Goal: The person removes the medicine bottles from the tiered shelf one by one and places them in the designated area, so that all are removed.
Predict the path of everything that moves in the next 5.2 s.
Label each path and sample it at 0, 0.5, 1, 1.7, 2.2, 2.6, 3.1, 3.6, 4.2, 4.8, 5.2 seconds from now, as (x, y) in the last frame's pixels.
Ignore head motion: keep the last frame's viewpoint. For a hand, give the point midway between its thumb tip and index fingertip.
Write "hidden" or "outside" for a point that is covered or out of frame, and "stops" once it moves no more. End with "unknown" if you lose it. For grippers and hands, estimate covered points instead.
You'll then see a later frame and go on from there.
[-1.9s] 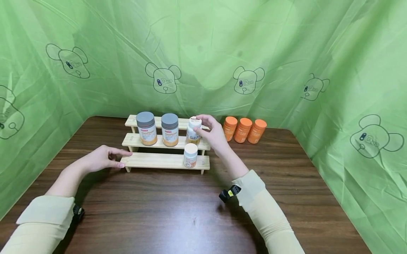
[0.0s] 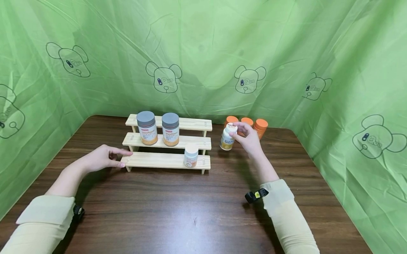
right hand: (232, 129) (232, 134) (233, 135) (235, 127) (232, 120) (224, 114) (209, 112) (191, 113) (173, 118) (166, 120) (166, 120)

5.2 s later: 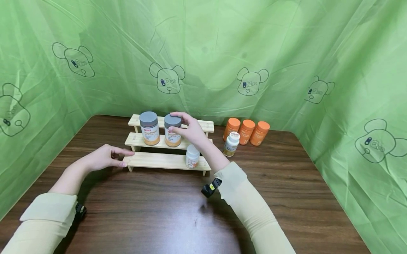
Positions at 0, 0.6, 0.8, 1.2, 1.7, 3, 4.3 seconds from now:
gray-lidded supplement jar: (173, 131) (174, 129) (175, 127) (179, 124) (188, 121) (225, 122) (255, 133)
right hand: (168, 121) (170, 118) (171, 116) (175, 113) (185, 110) (225, 110) (257, 125)

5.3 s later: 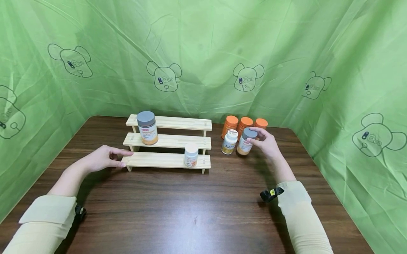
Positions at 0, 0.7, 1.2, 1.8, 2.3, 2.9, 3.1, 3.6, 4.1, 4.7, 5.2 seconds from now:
right hand: (249, 134) (247, 135) (249, 133) (252, 124) (247, 116) (236, 109) (230, 107) (209, 105) (185, 108) (158, 117) (147, 120)

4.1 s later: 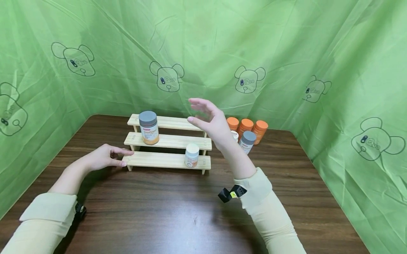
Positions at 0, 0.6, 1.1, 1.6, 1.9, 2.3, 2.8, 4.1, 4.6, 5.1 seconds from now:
gray-lidded supplement jar: (149, 128) (149, 128) (149, 128) (149, 128) (149, 128) (149, 127) (150, 128) (166, 123) (173, 119) (185, 116)
right hand: (188, 109) (161, 117) (149, 119) (146, 119) (144, 118) (143, 117) (144, 117) (162, 110) (170, 105) (183, 102)

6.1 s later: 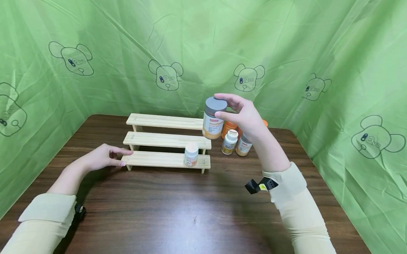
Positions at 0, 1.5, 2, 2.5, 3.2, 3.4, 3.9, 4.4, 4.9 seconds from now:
gray-lidded supplement jar: (214, 118) (268, 133) (268, 140) (265, 142) (262, 144) stops
right hand: (214, 104) (273, 123) (276, 131) (272, 135) (268, 137) (267, 137) (267, 137) (269, 134) (271, 127)

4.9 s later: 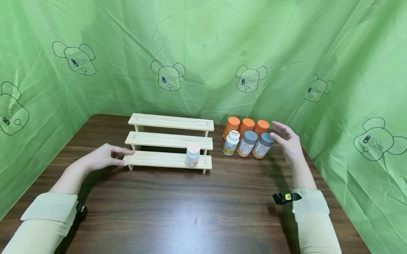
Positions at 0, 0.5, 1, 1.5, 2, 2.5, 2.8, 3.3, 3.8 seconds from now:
right hand: (273, 128) (266, 126) (256, 124) (242, 126) (223, 133) (207, 141) (200, 145) (193, 148) (191, 149)

